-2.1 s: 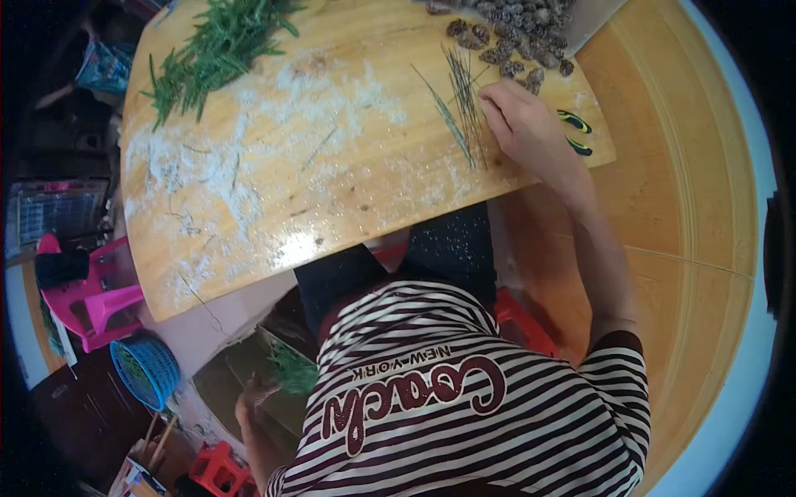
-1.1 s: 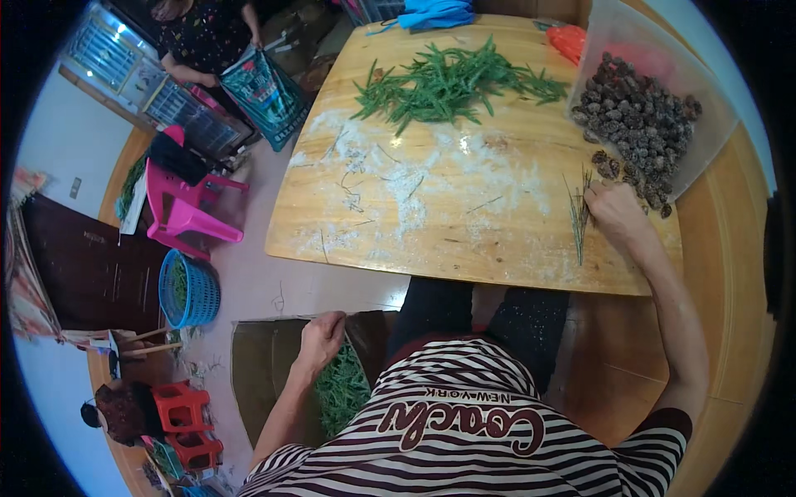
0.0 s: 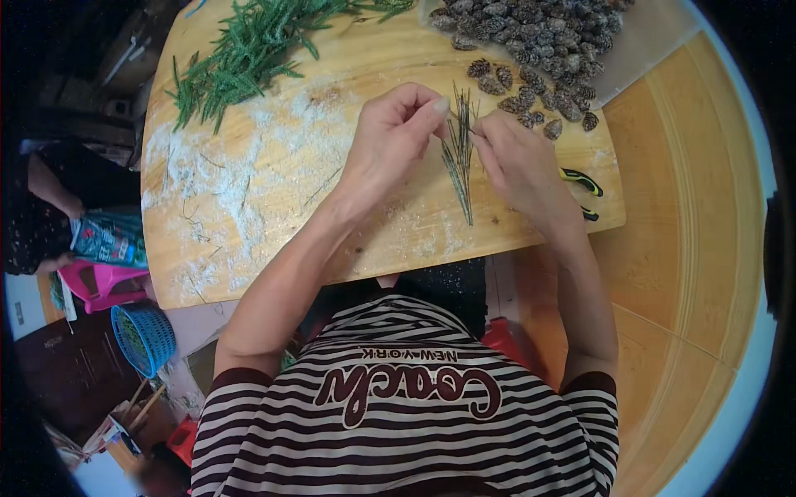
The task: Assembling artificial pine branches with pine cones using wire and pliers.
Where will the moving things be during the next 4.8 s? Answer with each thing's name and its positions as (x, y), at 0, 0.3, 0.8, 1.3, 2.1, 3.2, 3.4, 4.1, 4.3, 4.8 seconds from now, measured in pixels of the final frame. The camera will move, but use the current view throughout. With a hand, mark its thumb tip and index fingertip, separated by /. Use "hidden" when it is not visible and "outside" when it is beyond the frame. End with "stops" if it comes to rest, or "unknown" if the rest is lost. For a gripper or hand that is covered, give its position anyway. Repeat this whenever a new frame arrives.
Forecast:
small brown pine cone: (479, 68) (479, 68) (479, 68) (479, 68) (444, 101) (422, 140) (424, 145) (443, 150) (443, 152) (433, 158)
thin brown wire: (461, 124) (444, 111) (430, 108) (489, 127) (489, 123) (439, 148) (440, 154) (450, 157) (450, 158) (446, 167)
left hand: (442, 106)/(446, 117) (421, 85)/(421, 99) (395, 83)/(398, 93) (452, 66)/(447, 76) (446, 113)/(443, 102) (427, 157)/(420, 123) (426, 163)/(422, 130) (436, 148)/(439, 138) (433, 145)/(444, 138) (418, 149)/(438, 139)
right hand: (480, 140)/(484, 134) (482, 146)/(486, 141) (456, 135)/(458, 116) (510, 154)/(508, 148) (490, 149)/(489, 141) (455, 169)/(453, 160) (455, 171)/(453, 165) (463, 174)/(460, 165) (463, 176)/(460, 165) (466, 184)/(465, 176)

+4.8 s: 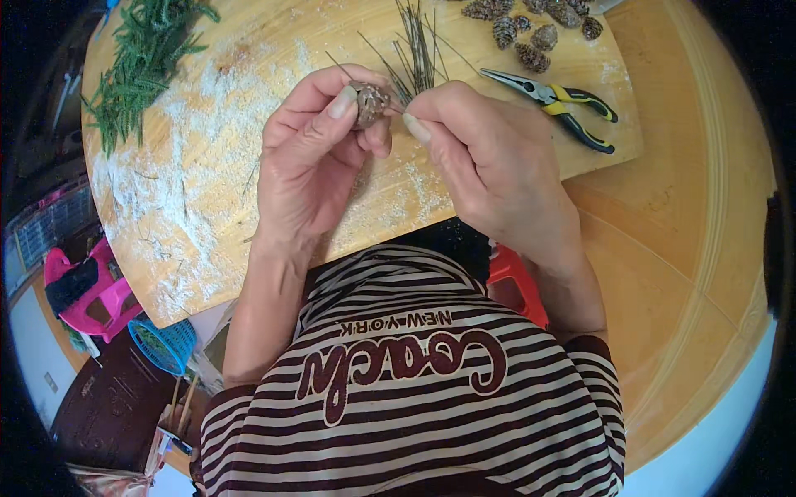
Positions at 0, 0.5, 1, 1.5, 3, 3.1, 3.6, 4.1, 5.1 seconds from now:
small brown pine cone: (368, 104) (387, 123) (405, 135) (402, 162) (375, 148) (371, 146) (382, 170) (368, 173) (345, 187)
thin brown wire: (393, 111) (408, 125) (423, 139) (422, 172) (393, 154) (389, 151) (395, 156) (374, 156) (352, 166)
left hand: (343, 96)/(373, 73) (371, 113)/(396, 101) (420, 150)/(410, 118) (419, 188)/(414, 149) (389, 168)/(379, 136) (388, 165)/(375, 134) (386, 180)/(386, 142) (381, 185)/(380, 145) (343, 197)/(361, 178)
right hand: (428, 129)/(423, 119) (450, 142)/(453, 131) (472, 162)/(475, 153) (409, 131)/(396, 130) (435, 116)/(430, 114) (437, 136)/(432, 129) (401, 159)/(405, 162) (375, 156)/(384, 158) (359, 174)/(356, 155)

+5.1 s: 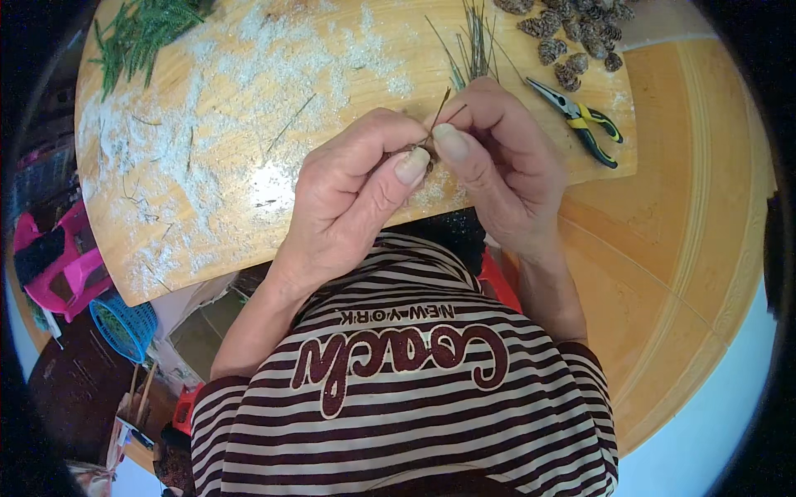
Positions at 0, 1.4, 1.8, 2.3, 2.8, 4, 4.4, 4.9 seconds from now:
small brown pine cone: (420, 152) (388, 202) (389, 211) (388, 220) (402, 203) (376, 181) (367, 174) (351, 117)
thin brown wire: (432, 133) (403, 193) (410, 208) (407, 226) hidden (392, 164) (383, 157) (366, 81)
left hand: (419, 160)/(432, 147) (376, 201)/(409, 186) (378, 215)/(412, 196) (385, 234)/(408, 213) (405, 209)/(400, 173) (386, 190)/(368, 154) (381, 179)/(365, 149) (345, 147)/(342, 86)
right hand: (442, 141)/(439, 123) (415, 191)/(411, 172) (424, 215)/(407, 195) (430, 231)/(419, 215) (424, 209)/(437, 195) (464, 191)/(480, 188) (400, 158)/(413, 157) (360, 120)/(354, 91)

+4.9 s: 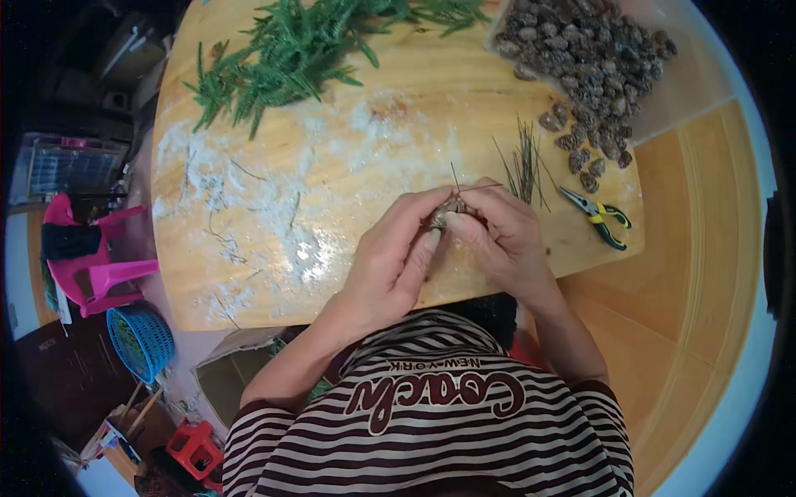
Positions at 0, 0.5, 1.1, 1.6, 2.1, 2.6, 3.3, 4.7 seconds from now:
small brown pine cone: (446, 216) (460, 204) (455, 229) (464, 202) (472, 181) (492, 186) (483, 214) (449, 217)
thin brown wire: (459, 191) (471, 187) (461, 214) (477, 182) (491, 154) (513, 157) (479, 199) (415, 184)
green artificial pine sprig: hidden (215, 73) (231, 35) (331, 125) (420, 169) (445, 185) (433, 183) (435, 188)
left hand: (440, 237)/(443, 193) (316, 80)/(304, 71) (207, 37)/(212, 41) (262, 120)/(276, 112) (362, 159)/(385, 156) (397, 167)/(421, 170) (410, 201)/(412, 188) (423, 223)/(420, 215)
right hand: (451, 219)/(450, 197) (459, 219)/(452, 197) (456, 240)/(451, 224) (469, 215)/(461, 194) (486, 182)/(461, 166) (507, 178)/(486, 163) (480, 231)/(481, 205) (448, 238)/(449, 207)

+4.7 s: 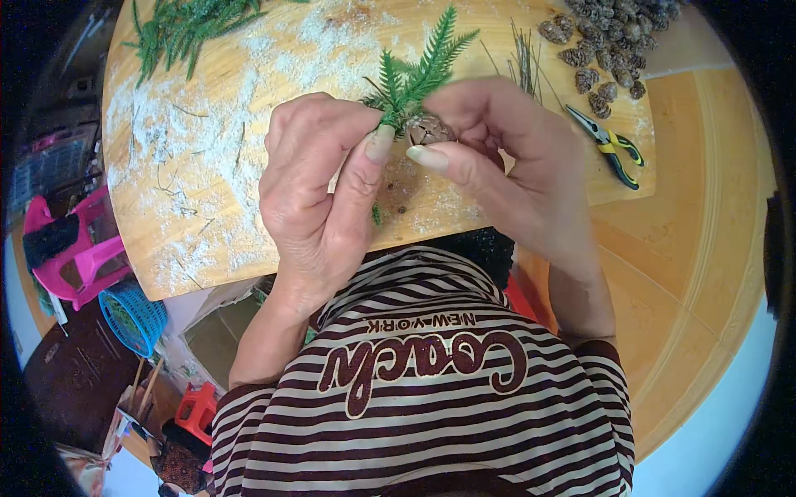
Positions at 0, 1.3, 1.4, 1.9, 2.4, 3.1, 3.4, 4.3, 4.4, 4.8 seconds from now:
small brown pine cone: (427, 130) (414, 141) (410, 140) (380, 157) (388, 167) hidden hidden hidden hidden hidden
thin brown wire: (377, 89) (375, 97) (372, 98) (349, 109) (372, 116) (379, 122) (379, 128) (381, 128) (381, 132) (381, 135)
green artificial pine sprig: (405, 94) (406, 111) (402, 109) (390, 115) (395, 129) (393, 139) (392, 143) (389, 149) stops
left hand: (389, 140)/(385, 129) (396, 127)/(385, 126) (392, 125)/(381, 123) (365, 127)/(358, 124) (385, 137)/(375, 131) (380, 154)/(385, 132) (377, 157)/(378, 133) (378, 157)/(376, 142) stops
right hand: (426, 159)/(425, 119) (413, 163)/(413, 113) (411, 164)/(410, 112) (415, 174)/(413, 107) (417, 118)/(415, 102) (410, 121)/(413, 114) (405, 130)/(405, 123) (401, 132)/(403, 132) (401, 135)/(403, 133) (399, 143)/(404, 140)

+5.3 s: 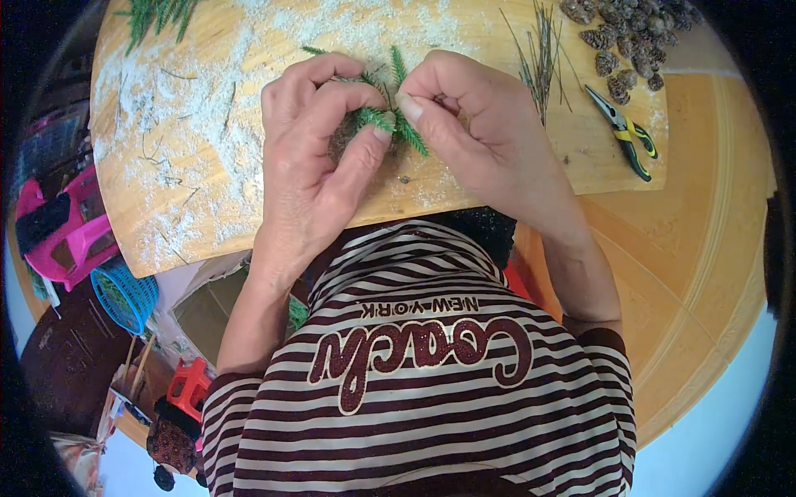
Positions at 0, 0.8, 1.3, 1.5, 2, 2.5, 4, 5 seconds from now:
small brown pine cone: hidden hidden (384, 198) (381, 214) (376, 226) hidden hidden (422, 128)
thin brown wire: (389, 99) (393, 103) (411, 132) (423, 167) hidden hidden hidden (474, 157)
green artificial pine sprig: (394, 119) (402, 123) (424, 185) (426, 216) (423, 241) (434, 215) (454, 215) (466, 153)
left hand: (375, 125)/(375, 100) (392, 135)/(388, 118) (402, 163)/(418, 139) (396, 185)/(420, 160) (402, 214)/(471, 176) (412, 210)/(436, 179) (453, 186)/(456, 174) (464, 148)/(454, 122)
right hand: (412, 101)/(418, 108) (424, 116)/(429, 123) (438, 146)/(430, 141) (444, 150)/(432, 148) (454, 205)/(457, 199) (466, 197)/(470, 185) (487, 203)/(484, 186) (503, 164)/(515, 173)

